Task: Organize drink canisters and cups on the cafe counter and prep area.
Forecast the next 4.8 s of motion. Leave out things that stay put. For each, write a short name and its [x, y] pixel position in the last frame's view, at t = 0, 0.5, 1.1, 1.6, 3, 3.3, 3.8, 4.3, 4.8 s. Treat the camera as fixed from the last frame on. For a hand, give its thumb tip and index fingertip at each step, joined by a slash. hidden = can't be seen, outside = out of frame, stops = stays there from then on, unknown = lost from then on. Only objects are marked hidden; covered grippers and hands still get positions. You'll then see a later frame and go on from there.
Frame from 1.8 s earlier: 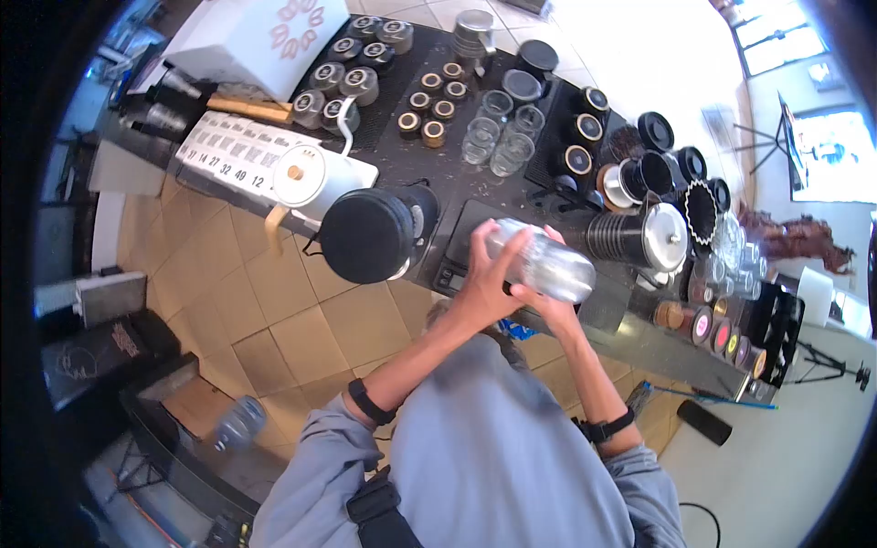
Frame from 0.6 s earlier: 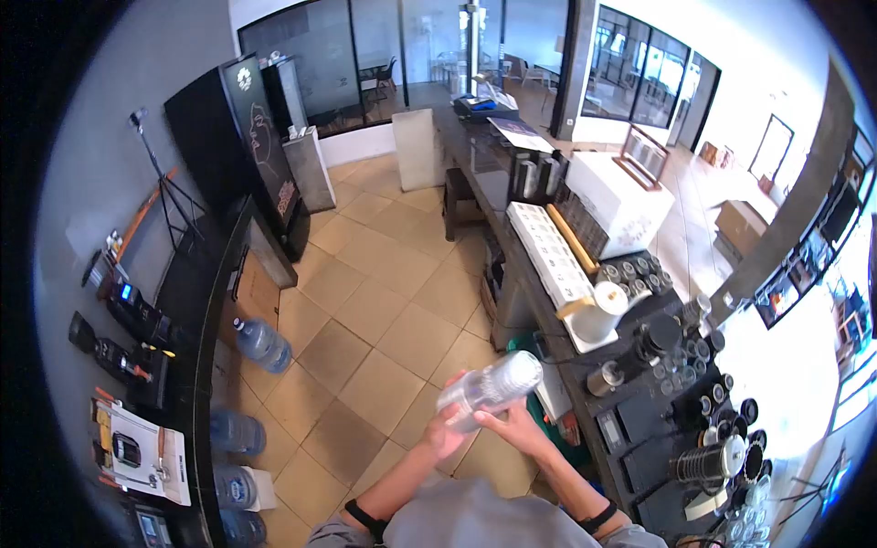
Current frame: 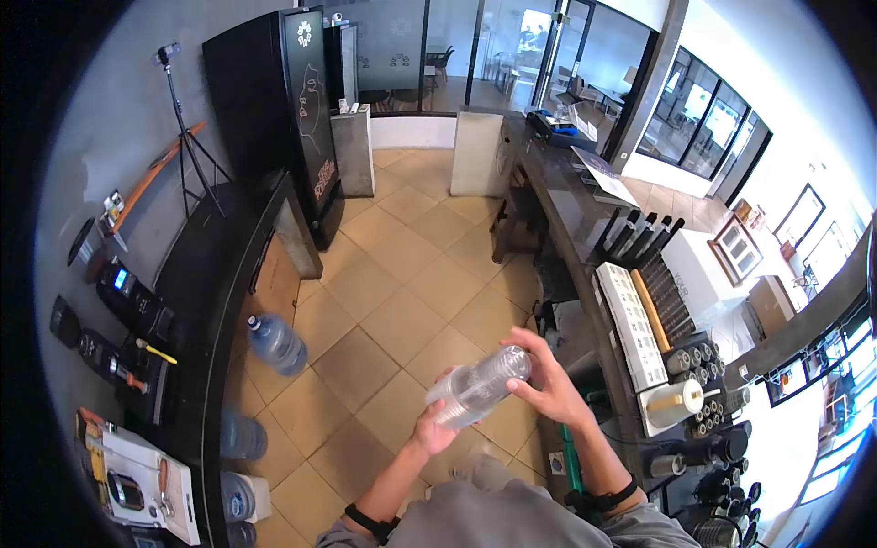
stack of clear plastic cups: [478, 388] [507, 253] [530, 179] [567, 181] [619, 180] [617, 178] [616, 177] [628, 172] [627, 178]
clear plastic cup: hidden hidden hidden hidden [678, 232] [672, 245] [665, 244] [658, 190] [658, 190]
left hand: [437, 400]/[456, 370] [479, 258]/[484, 248] [516, 175]/[527, 181] [555, 171]/[571, 187] [611, 165]/[621, 187] [610, 162]/[618, 185] [608, 161]/[616, 183] [619, 166]/[626, 185] [620, 171]/[628, 189]
right hand: [507, 388]/[517, 329] [530, 253]/[519, 233] [537, 178]/[535, 171] [568, 178]/[574, 176] [674, 228]/[681, 230] [673, 242]/[673, 243] [668, 239]/[670, 246] [635, 168]/[639, 172] [629, 173]/[632, 176]

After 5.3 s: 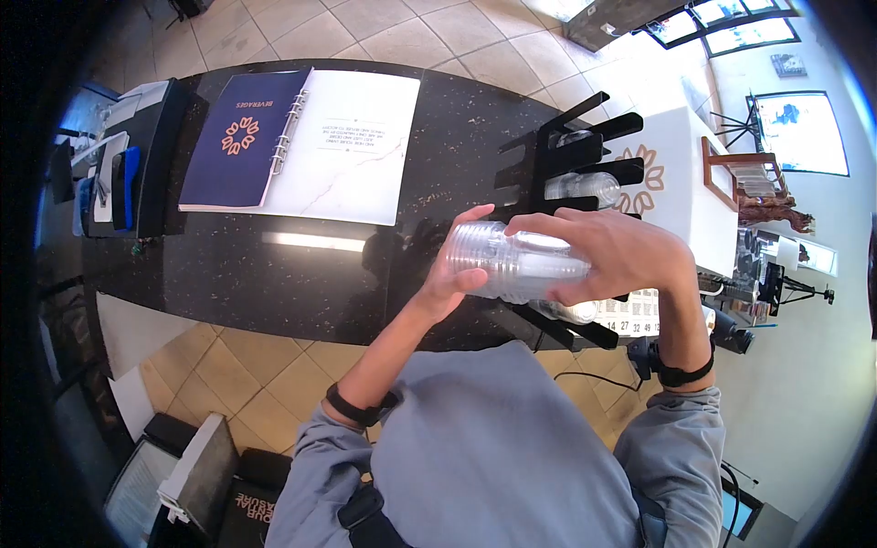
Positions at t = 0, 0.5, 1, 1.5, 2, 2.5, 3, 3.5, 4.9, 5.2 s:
stack of clear plastic cups: [518, 262] [515, 259] [483, 244] [460, 251] [487, 247] [506, 259] [469, 232] [459, 238] [476, 250] [474, 262]
clear plastic cup: hidden hidden [667, 180] [599, 130] [570, 138] [570, 138] [570, 138] hidden hidden hidden
clear plastic cup: hidden hidden hidden hidden hidden hidden [661, 165] [590, 131] [576, 137] hidden
clear plastic cup: hidden hidden hidden hidden hidden hidden hidden hidden [643, 130] [599, 133]
left hand: [485, 276]/[488, 206] [490, 281]/[493, 199] [437, 263]/[459, 197] [414, 272]/[432, 203] [452, 269]/[457, 195] [492, 283]/[492, 207] [445, 252]/[443, 194] [429, 256]/[424, 200] [461, 264]/[455, 213] [458, 272]/[452, 221]
right hand: [559, 299]/[518, 229] [554, 295]/[512, 223] [677, 219]/[655, 133] [613, 152]/[600, 114] [590, 142]/[590, 111] [535, 297]/[506, 227] [661, 187]/[654, 122] [606, 144]/[604, 112] [647, 160]/[637, 104] [616, 155]/[602, 112]

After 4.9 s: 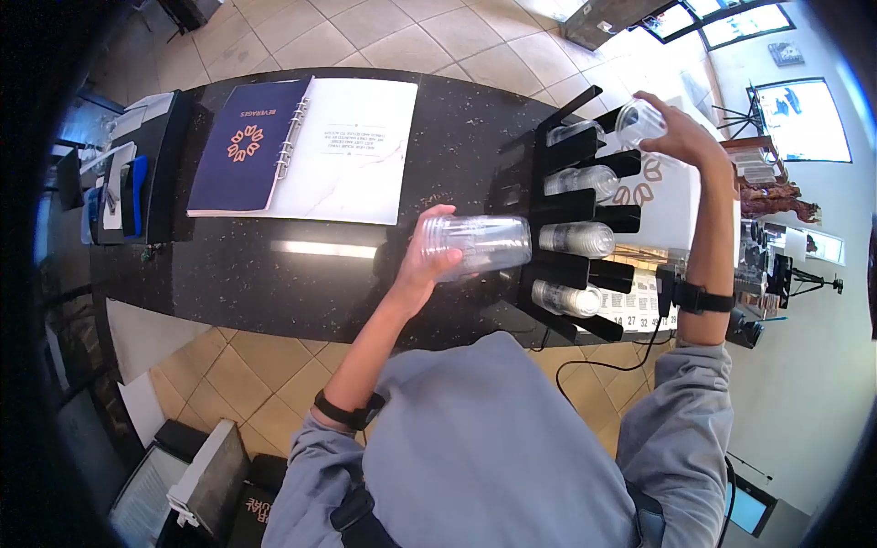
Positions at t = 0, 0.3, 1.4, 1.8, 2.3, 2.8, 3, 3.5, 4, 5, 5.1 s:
stack of clear plastic cups: [476, 245] [474, 257] [521, 261] [495, 246] [470, 248] [530, 261] [553, 271] [627, 127] [602, 131] hidden hidden
clear plastic cup: [640, 123] [597, 130] [584, 132] [584, 132] hidden hidden hidden hidden hidden hidden hidden
clear plastic cup: hidden hidden hidden [588, 243] [607, 127] [594, 127] [594, 127] hidden hidden hidden hidden
left hand: [460, 258]/[455, 210] [457, 266]/[452, 219] [509, 271]/[505, 219] [472, 249]/[477, 209] [442, 248]/[448, 206] [509, 267]/[508, 207] [541, 282]/[537, 213] [480, 267]/[490, 226] [476, 287]/[481, 241] [621, 444]/[623, 438] [600, 420]/[600, 416]
right hand: [644, 152]/[631, 97] [614, 149]/[599, 107] [541, 297]/[509, 226] [597, 280]/[567, 201] [622, 153]/[611, 107] [536, 303]/[513, 221] [559, 312]/[536, 231] [635, 154]/[624, 103] [636, 148]/[642, 133] [487, 466]/[483, 465] [497, 470]/[489, 471]

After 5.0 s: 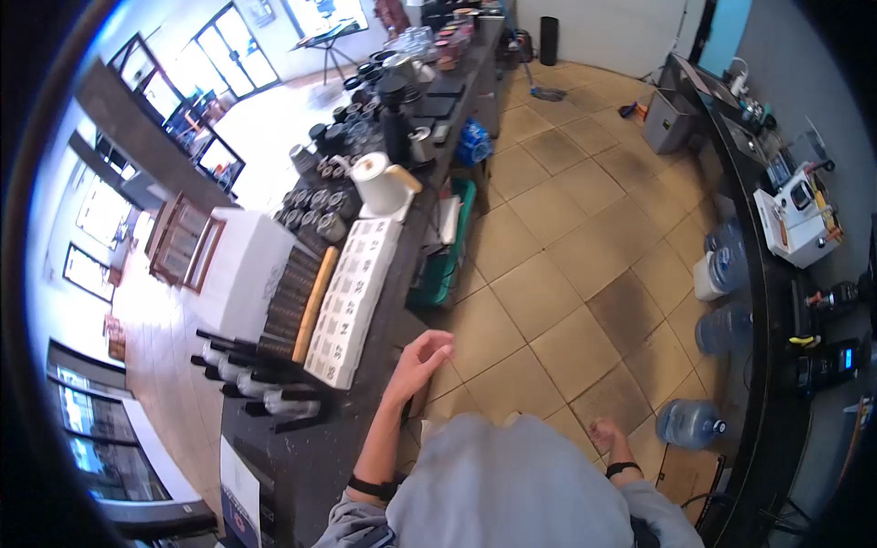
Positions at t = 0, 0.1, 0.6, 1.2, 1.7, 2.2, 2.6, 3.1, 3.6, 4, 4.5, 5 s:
Frappe Base canister with pale pink label: [447, 59] [447, 59] [447, 59] [447, 59] [447, 59] [447, 59] [440, 51] [441, 55] [444, 60] [447, 60] [487, 55] [552, 78]
Red Velvet canister with red label: [451, 47] [451, 47] [451, 47] [451, 47] [451, 47] [451, 47] [451, 47] [443, 48] [450, 47] [449, 53] [467, 46] [522, 65]
left hand: [450, 351]/[451, 340] [457, 349]/[459, 343] [468, 339]/[471, 344] [521, 154]/[519, 159] [493, 89]/[490, 89] [454, 51]/[435, 52] [453, 42]/[429, 38] [451, 44]/[430, 42] [453, 47]/[427, 50] [457, 44]/[436, 51] [490, 39]/[479, 46] [548, 56]/[555, 69]
right hand: [590, 426]/[588, 429] [593, 421]/[591, 430] [621, 326]/[620, 329] [627, 187]/[626, 192] [592, 114]/[592, 116] [508, 40]/[508, 43] [464, 22]/[460, 20] [454, 42]/[433, 35] [456, 44]/[439, 30] [458, 48]/[440, 42] [480, 36]/[456, 36] [537, 52]/[513, 55]

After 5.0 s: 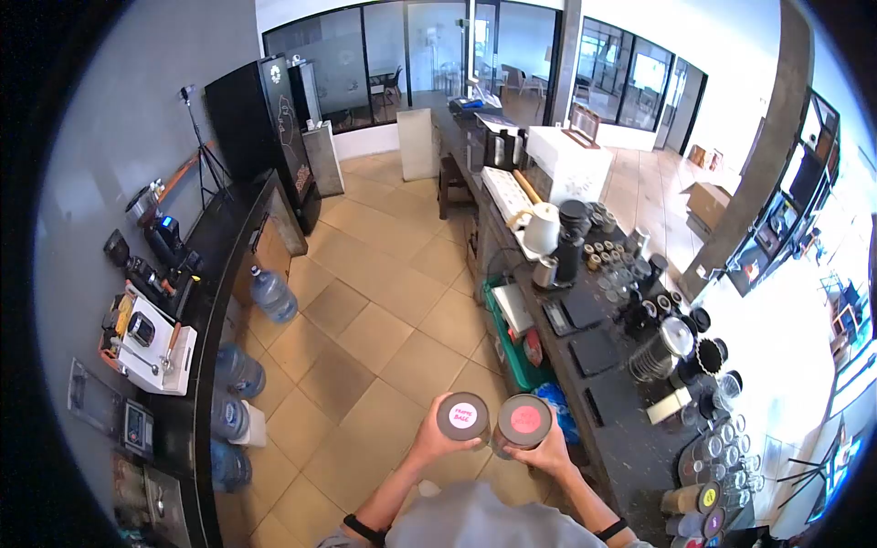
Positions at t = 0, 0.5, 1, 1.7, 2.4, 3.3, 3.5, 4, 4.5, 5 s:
Frappe Base canister with pale pink label: [462, 418] [348, 368] [327, 275] [341, 184] [389, 138] [465, 125] [477, 126] [487, 131] [486, 144] [487, 147]
Red Velvet canister with red label: [521, 425] [387, 353] [355, 256] [360, 173] [404, 133] [472, 125] [481, 129] [491, 133] [492, 141] [493, 143]
left hand: [481, 442]/[455, 395] [364, 382]/[338, 349] [341, 284]/[321, 265] [346, 188]/[339, 178] [391, 143]/[389, 135] [460, 128]/[470, 123] [472, 130]/[482, 124] [482, 136]/[492, 130] [477, 148]/[485, 148] [477, 153]/[488, 150]
right hand: [507, 446]/[537, 401] [377, 377]/[393, 333] [350, 269]/[361, 244] [351, 180]/[366, 170] [397, 139]/[412, 132] [465, 129]/[481, 129] [472, 133]/[489, 135] [482, 139]/[501, 139] [482, 146]/[501, 149] [482, 150]/[499, 153]

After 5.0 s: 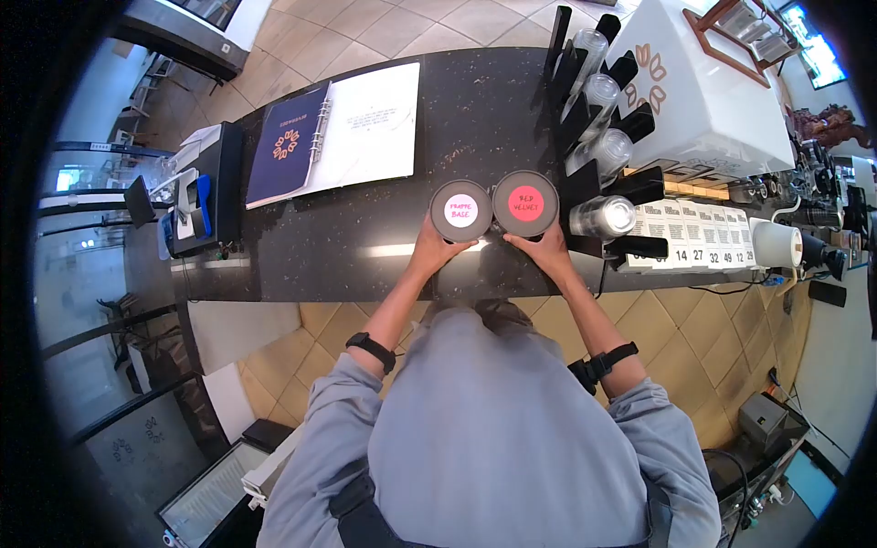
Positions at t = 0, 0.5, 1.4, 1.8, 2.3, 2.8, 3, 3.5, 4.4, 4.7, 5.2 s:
left hand: [474, 244]/[454, 205] [475, 245]/[455, 209] [474, 242]/[456, 210] [474, 245]/[455, 214] [443, 284]/[433, 262] [591, 379]/[586, 374] [614, 375]/[610, 373] [673, 371]/[666, 369] [766, 340]/[761, 337] [791, 313]/[788, 313] [845, 262]/[847, 250]
right hand: [507, 239]/[538, 194] [506, 239]/[536, 197] [508, 240]/[539, 195] [533, 297]/[569, 256] [553, 429]/[557, 423] [607, 458]/[607, 452] [627, 461]/[627, 458] [664, 470]/[661, 468] [774, 387]/[772, 384] [806, 347]/[803, 344] [849, 277]/[851, 273]

